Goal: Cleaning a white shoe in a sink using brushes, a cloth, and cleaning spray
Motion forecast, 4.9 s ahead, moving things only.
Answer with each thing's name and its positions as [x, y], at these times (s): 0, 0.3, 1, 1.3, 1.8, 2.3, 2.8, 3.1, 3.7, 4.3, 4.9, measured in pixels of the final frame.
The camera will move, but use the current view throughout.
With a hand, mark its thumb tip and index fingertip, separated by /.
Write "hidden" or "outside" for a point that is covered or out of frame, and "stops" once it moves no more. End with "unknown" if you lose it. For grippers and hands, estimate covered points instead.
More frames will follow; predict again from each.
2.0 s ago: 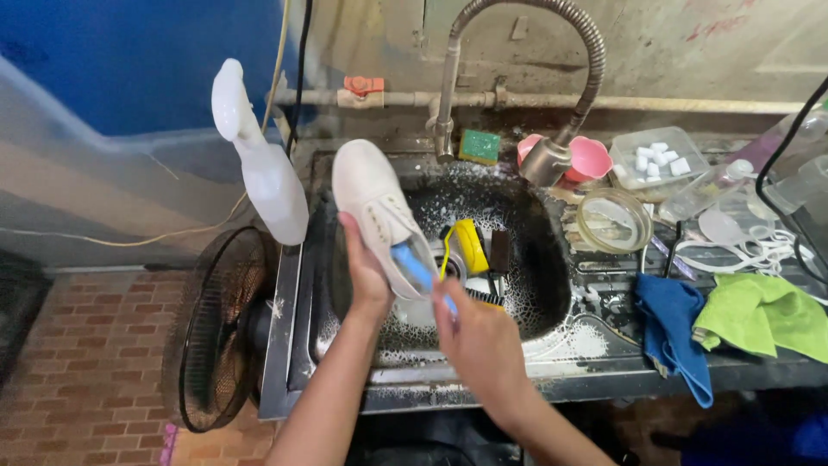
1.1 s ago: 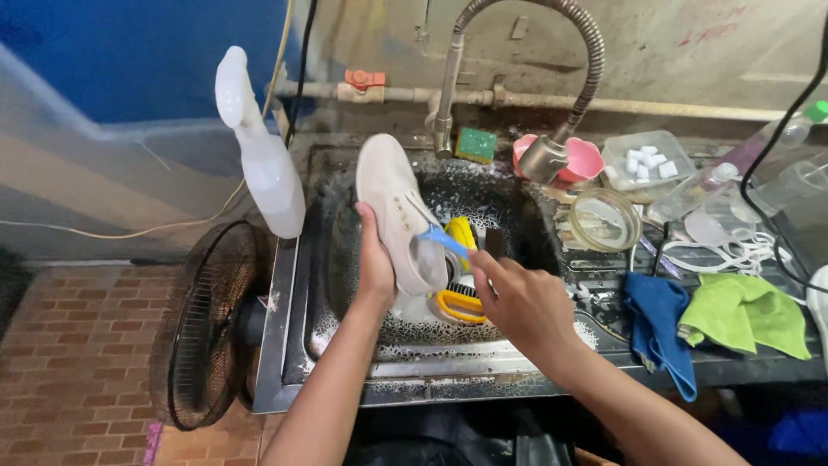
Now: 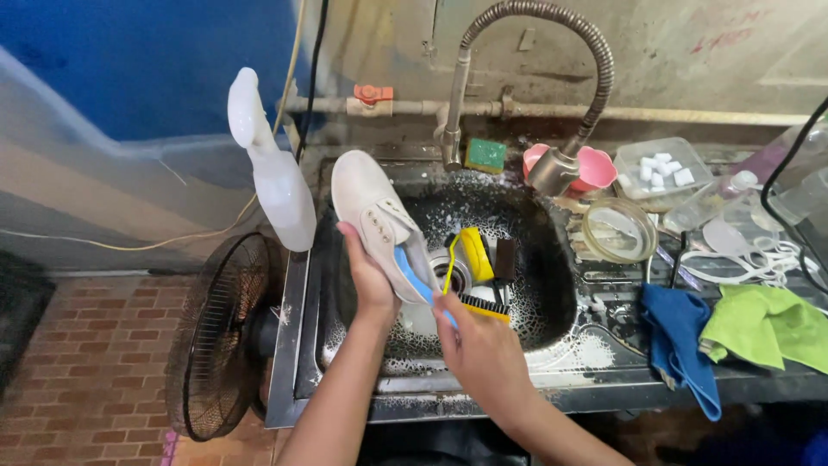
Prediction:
white canvas shoe: [379, 223] [385, 224] [406, 237] [427, 237] [408, 237] [418, 242] [403, 232] [417, 235] [419, 233] [398, 236] [399, 227]
blue long-handled brush: [422, 285] [423, 279] [451, 274] [471, 276] [454, 271] [468, 314] [446, 287] [456, 276] [462, 265] [443, 286] [462, 305]
left hand: [339, 230]/[373, 199] [347, 227]/[390, 202] [372, 233]/[427, 227] [394, 230]/[437, 223] [374, 226]/[410, 207] [383, 235]/[421, 208] [369, 234]/[420, 220] [386, 231]/[429, 223] [393, 221]/[417, 213] [375, 230]/[393, 215] [369, 228]/[381, 208]
right hand: [437, 319]/[436, 303] [440, 316]/[441, 303] [447, 278]/[447, 272] [465, 272]/[464, 265] [464, 298]/[457, 290] [504, 304]/[509, 311] [449, 297]/[454, 309] [447, 272]/[452, 277] [451, 263]/[456, 262] [461, 302]/[463, 300] [486, 334]/[482, 330]

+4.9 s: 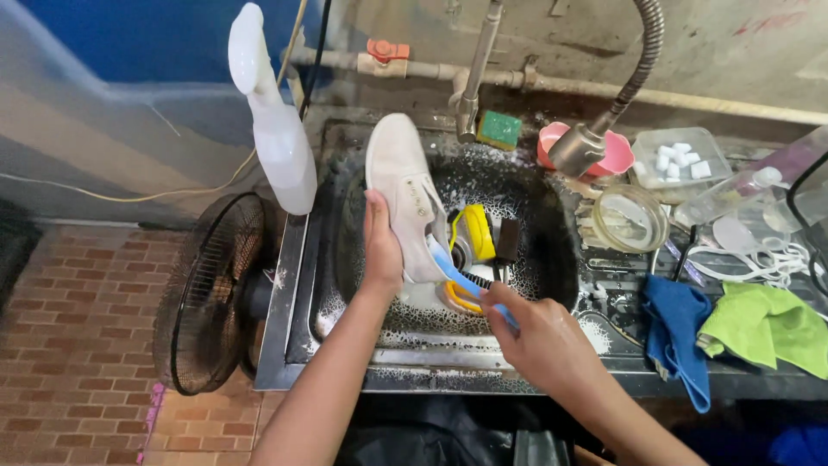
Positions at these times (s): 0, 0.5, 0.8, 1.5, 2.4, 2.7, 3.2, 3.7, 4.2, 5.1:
white canvas shoe: [405, 197] [408, 197] [410, 201] [406, 205] [412, 205] [417, 220] [468, 267] [468, 258] [465, 252] [462, 250]
blue long-handled brush: [466, 282] [469, 288] [449, 273] [441, 268] [454, 273] [449, 275] [494, 254] [493, 272] [474, 276] [469, 257]
left hand: [374, 195]/[387, 175] [370, 197]/[406, 169] [378, 199]/[421, 183] [392, 196]/[413, 178] [394, 182]/[395, 172] [394, 191]/[426, 200] [462, 226]/[498, 261] [460, 221]/[486, 233] [454, 207]/[487, 239] [447, 205]/[483, 241]
right hand: [489, 314]/[485, 309] [491, 297]/[491, 296] [459, 295]/[459, 294] [446, 291]/[445, 288] [448, 290]/[445, 294] [466, 304]/[467, 296] [517, 242]/[522, 241] [517, 254]/[523, 261] [508, 255]/[508, 270] [497, 246]/[510, 257]

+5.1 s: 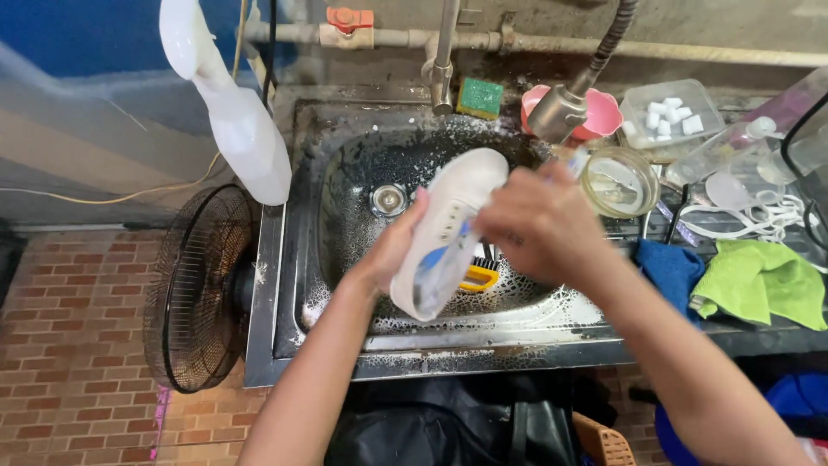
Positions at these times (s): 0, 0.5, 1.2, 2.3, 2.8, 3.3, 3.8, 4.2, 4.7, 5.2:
white canvas shoe: [446, 233] [449, 237] [442, 237] [378, 192] [388, 198] [394, 196] [400, 200] [373, 191] [371, 192] [395, 205]
blue long-handled brush: [453, 241] [482, 219] [465, 265] [444, 181] [372, 184] [383, 198] [454, 139] [461, 255] [453, 227] [532, 247]
left hand: [427, 186]/[469, 221] [428, 195]/[465, 216] [430, 193]/[471, 220] [343, 175]/[381, 163] [366, 177]/[399, 172] [358, 170]/[407, 165] [365, 174]/[401, 168] [334, 181]/[372, 162] [336, 182]/[369, 164] [366, 183]/[399, 182]
right hand: [482, 227]/[496, 237] [492, 217]/[504, 219] [473, 262]/[479, 259] [426, 230]/[449, 215] [394, 212]/[411, 191] [408, 209]/[425, 191] [440, 200]/[470, 182] [492, 301]/[489, 276] [469, 278]/[466, 254] [544, 285]/[541, 269]

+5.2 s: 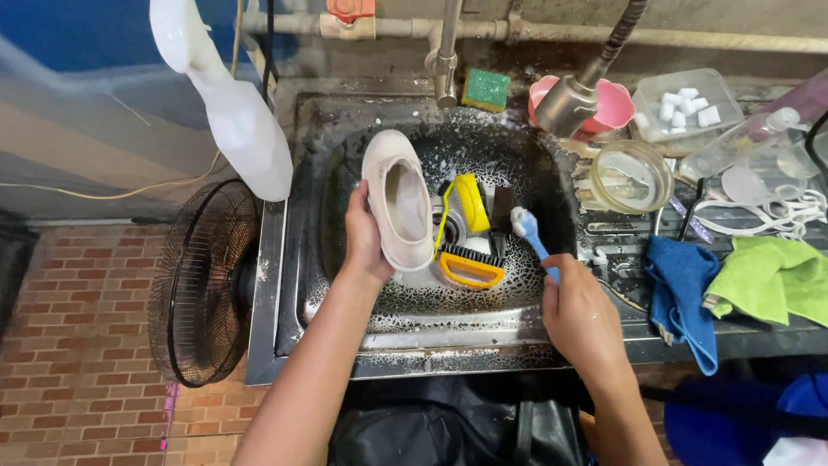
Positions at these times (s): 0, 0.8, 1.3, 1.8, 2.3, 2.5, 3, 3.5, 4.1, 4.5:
blue long-handled brush: [537, 243] [539, 264] stops
green cloth: [772, 278] [772, 278] [772, 278] [772, 278] [772, 278] [772, 278] [772, 278] [772, 278] [772, 278] [809, 278]
left hand: [367, 177]/[401, 176] [380, 183]/[411, 187] [383, 188]/[412, 191] [381, 186]/[415, 185] [383, 186]/[411, 186] [388, 188]/[417, 189] [384, 190]/[413, 192] [377, 180]/[401, 180] [370, 180]/[400, 172] [363, 185]/[395, 165]
right hand: [550, 281]/[547, 265] [418, 191]/[421, 186] [420, 180]/[421, 191] [517, 210]/[520, 212] [420, 182]/[423, 185] [423, 180]/[422, 182] [414, 194]/[418, 189] [537, 207]/[516, 202] [662, 265]/[672, 239] [703, 274]/[718, 273]

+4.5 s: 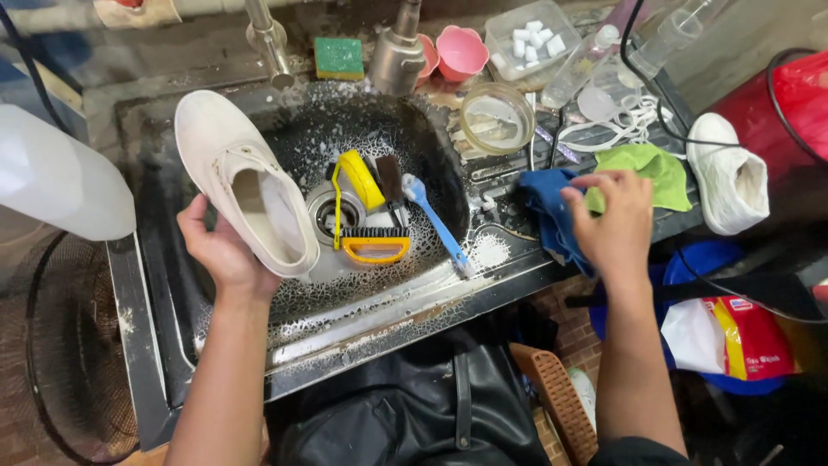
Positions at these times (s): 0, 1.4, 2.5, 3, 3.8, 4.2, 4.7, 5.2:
white canvas shoe: [246, 183] [226, 171] [251, 170] [258, 170] [258, 183] [197, 177] [227, 179] [196, 181]
green cloth: [640, 175] [253, 260] [274, 268] [279, 250] [305, 227] [319, 214] [271, 263] [407, 209]
left hand: [197, 196]/[235, 163] [200, 222]/[221, 207] [222, 213]/[226, 173] [230, 201]/[230, 156] [228, 206]/[229, 174] [159, 204]/[187, 166] [190, 224]/[193, 167] [150, 220]/[164, 171]
right hand: [566, 194]/[577, 190] [238, 282]/[266, 218] [305, 256]/[271, 205] [315, 258]/[277, 221] [295, 224]/[272, 199] [392, 217]/[375, 189] [261, 308]/[263, 244] [433, 211]/[416, 222]

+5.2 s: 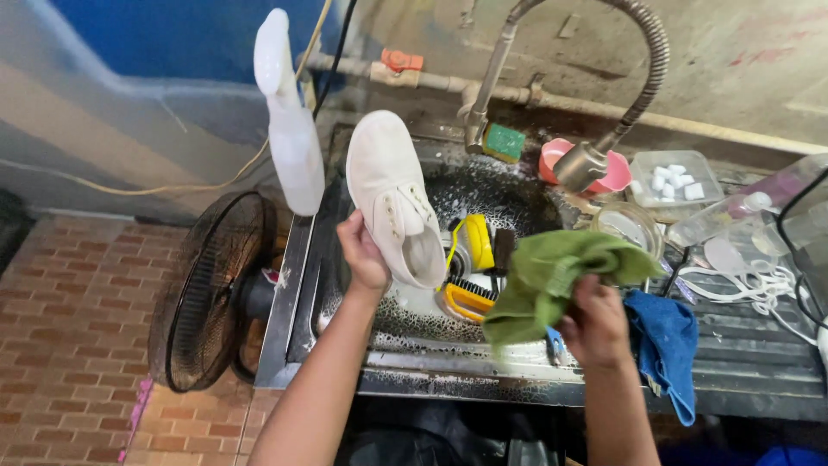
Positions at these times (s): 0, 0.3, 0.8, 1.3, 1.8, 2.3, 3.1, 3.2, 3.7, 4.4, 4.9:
white canvas shoe: [393, 198] [431, 212] [425, 220] [417, 220] [437, 208] [439, 207] [447, 193] [452, 194] [481, 204] [452, 186] [431, 194]
green cloth: [559, 278] [444, 299] [505, 282] [465, 224] [539, 242] [574, 218] [495, 253] [487, 257] [500, 265] [471, 241] [455, 281]
left hand: [353, 213]/[376, 183] [394, 233]/[411, 194] [387, 230]/[402, 194] [388, 229]/[411, 216] [412, 231]/[405, 185] [409, 233]/[399, 193] [435, 229]/[415, 182] [438, 234]/[423, 185] [460, 253]/[460, 197] [453, 233]/[422, 181] [419, 212]/[413, 181]
right hand: [582, 289]/[560, 292] [444, 310]/[457, 262] [499, 261]/[513, 280] [457, 275]/[476, 213] [576, 243]/[561, 217] [619, 237]/[616, 213] [476, 267]/[512, 223] [467, 265]/[490, 240] [486, 246]/[497, 230] [464, 259]/[456, 260] [428, 312]/[451, 266]

